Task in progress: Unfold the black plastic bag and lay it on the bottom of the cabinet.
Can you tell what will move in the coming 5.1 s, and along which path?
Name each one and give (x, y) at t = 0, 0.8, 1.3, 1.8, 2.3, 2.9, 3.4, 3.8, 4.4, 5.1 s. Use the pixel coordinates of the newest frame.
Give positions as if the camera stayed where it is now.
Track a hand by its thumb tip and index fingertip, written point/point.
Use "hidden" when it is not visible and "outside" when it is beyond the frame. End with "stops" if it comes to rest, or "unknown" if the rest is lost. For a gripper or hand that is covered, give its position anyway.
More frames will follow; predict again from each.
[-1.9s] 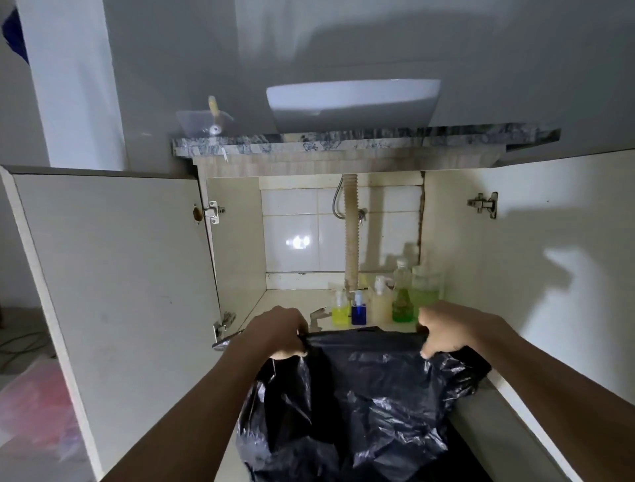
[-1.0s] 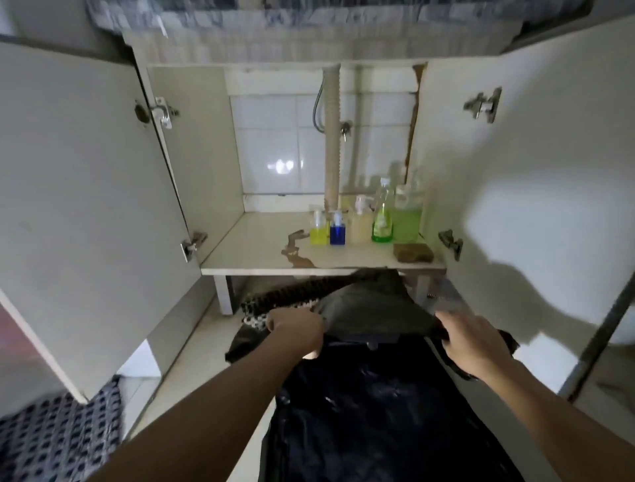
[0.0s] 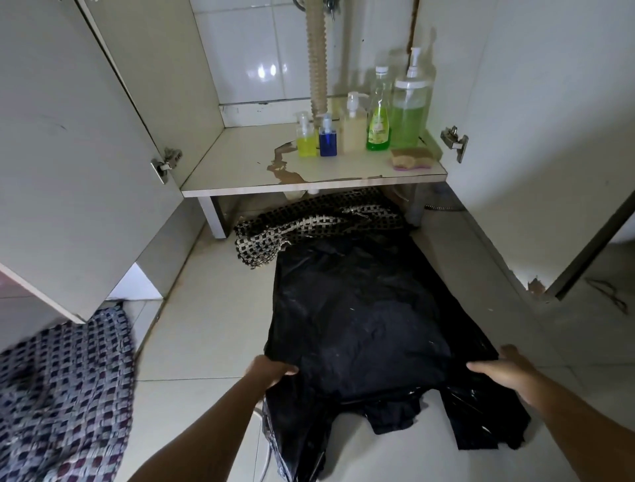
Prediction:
black plastic bag: (372, 333) (364, 322) (359, 304) (354, 286) (338, 270) (354, 296) (382, 354) (369, 352) (346, 347) (297, 356)
left hand: (306, 371)/(279, 370) (284, 364)/(285, 362) unknown
right hand: (461, 368)/(499, 357) (467, 337)/(466, 350) unknown

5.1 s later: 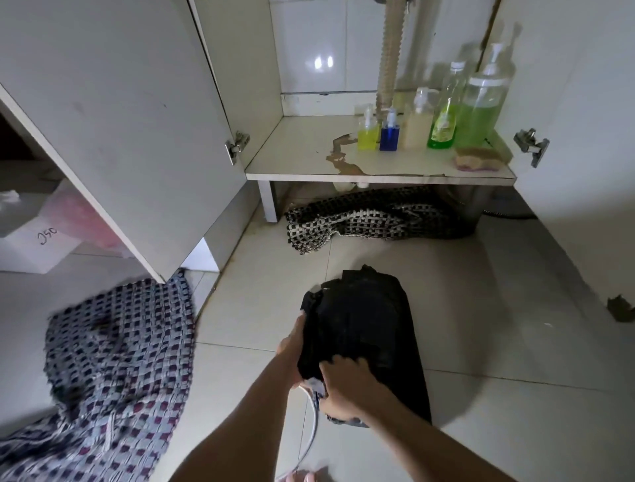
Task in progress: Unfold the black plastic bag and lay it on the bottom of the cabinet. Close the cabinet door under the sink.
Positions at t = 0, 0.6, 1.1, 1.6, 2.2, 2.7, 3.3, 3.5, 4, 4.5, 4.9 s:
black plastic bag: (362, 338) (361, 351) (366, 320) (321, 147) (288, 134) (288, 133) (274, 123) stops
light wood cabinet door: (134, 99) (134, 99) (134, 99) (134, 99) (134, 99) (134, 99) (134, 99) (134, 99) (134, 99) (117, 97) (191, 39)
left hand: (314, 308)/(320, 338) (343, 364)/(328, 367) (348, 331)/(343, 328) (307, 152)/(300, 152) (258, 148)/(260, 157) (282, 147)/(265, 143) (297, 165)/(297, 166) (290, 148)/(286, 148) outside (110, 95)/(51, 44) (268, 47)/outside
right hand: (326, 392)/(327, 372) (417, 374)/(432, 379) (403, 325)/(403, 324) (363, 173)/(363, 173) (322, 154)/(332, 153) (306, 155)/(326, 148) (346, 230)/(335, 207) (348, 198)/(336, 177) outside outside outside

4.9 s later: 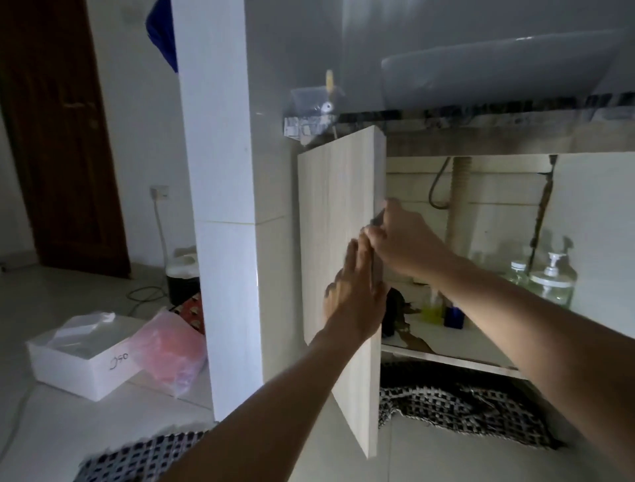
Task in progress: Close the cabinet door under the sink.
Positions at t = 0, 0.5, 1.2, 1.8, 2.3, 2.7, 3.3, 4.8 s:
light wood cabinet door: (339, 273) (374, 254) (379, 245) (378, 254) stops
light wood cabinet door: (611, 326) (611, 326) (611, 326) (611, 326) (611, 326) outside outside (565, 265)
left hand: (384, 273)/(362, 223) (442, 265)/(437, 224) (403, 267)/(415, 233) (509, 331)/(506, 286) outside outside outside (461, 271)/(458, 226)
right hand: (364, 221)/(373, 219) (447, 211)/(440, 204) (449, 205)/(454, 199) (534, 286)/(542, 259) outside outside outside (495, 237)/(484, 198)

